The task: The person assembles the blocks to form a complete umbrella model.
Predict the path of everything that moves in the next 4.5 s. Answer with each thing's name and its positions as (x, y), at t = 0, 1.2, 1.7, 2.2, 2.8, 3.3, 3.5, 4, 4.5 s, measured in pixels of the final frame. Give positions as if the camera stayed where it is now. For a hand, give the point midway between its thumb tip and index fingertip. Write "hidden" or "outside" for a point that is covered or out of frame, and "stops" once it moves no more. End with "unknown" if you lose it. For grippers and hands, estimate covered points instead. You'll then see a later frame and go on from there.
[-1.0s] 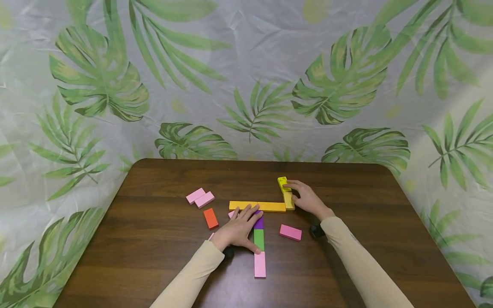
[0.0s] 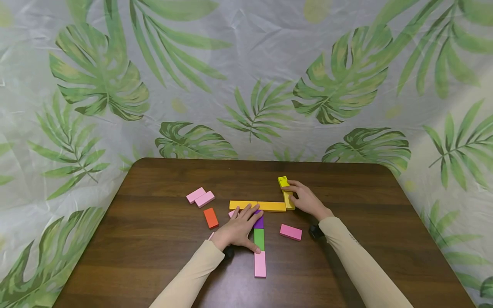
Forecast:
dark pink block: (290, 232) (290, 232) (290, 231) (289, 227) (288, 209) (284, 194) (282, 189) (275, 177) (272, 172)
right hand: (288, 191) (291, 221) (292, 231) (291, 226) (292, 209) (287, 194) (285, 189) (279, 176) (276, 171)

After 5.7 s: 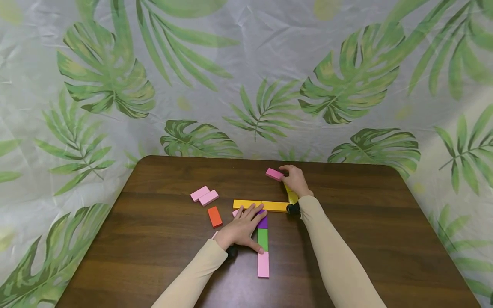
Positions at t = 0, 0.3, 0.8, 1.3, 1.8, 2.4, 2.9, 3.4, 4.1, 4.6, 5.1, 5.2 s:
right hand: (283, 173) (287, 177) (287, 178) (282, 180) (281, 179) (284, 179) (287, 178) (294, 180) (295, 184) (283, 197) (265, 218) (264, 221)

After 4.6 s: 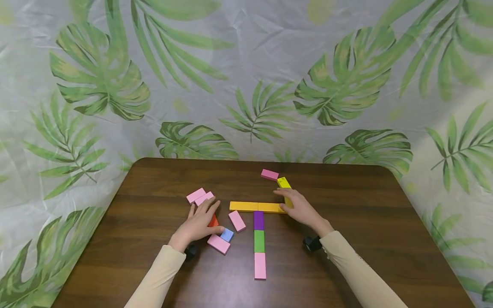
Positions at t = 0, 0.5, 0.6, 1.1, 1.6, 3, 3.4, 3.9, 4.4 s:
light pink block: (204, 198) (208, 197) (209, 196) (217, 193) (227, 187) (246, 176) (252, 173) (254, 173) hidden
left hand: (226, 214) (218, 213) (220, 212) (228, 207) (237, 200) (253, 185) (259, 184) (260, 183) unknown
right hand: (279, 198) (262, 219) (260, 222) stops

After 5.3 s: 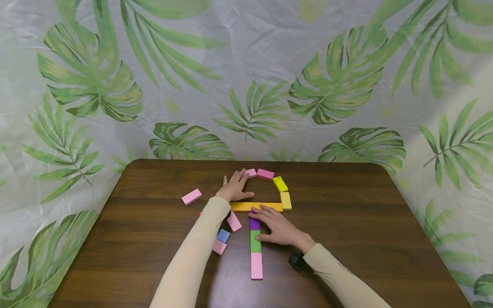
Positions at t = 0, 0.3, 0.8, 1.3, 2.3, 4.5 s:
light pink block: (191, 196) (191, 196) (192, 196) (193, 196) (217, 189) hidden

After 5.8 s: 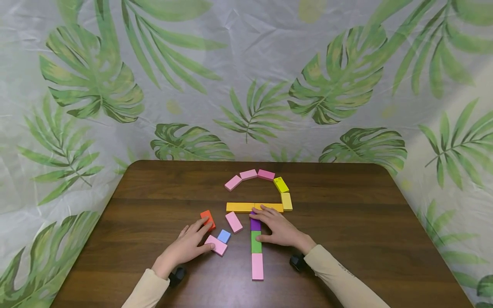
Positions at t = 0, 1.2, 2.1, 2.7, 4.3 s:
red-orange block: (207, 219) (222, 199) (225, 198) hidden (224, 196)
left hand: (217, 232) (229, 210) (232, 200) unknown

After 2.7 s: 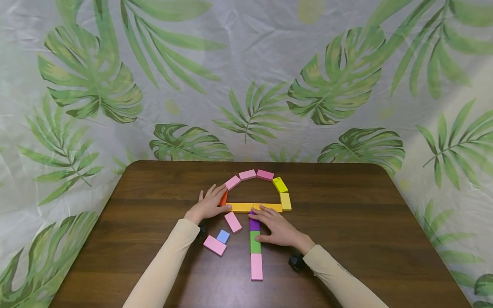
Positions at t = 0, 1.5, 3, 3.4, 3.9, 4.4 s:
light pink block: (233, 222) (233, 222) (238, 229) (238, 230) (237, 234) (238, 236)

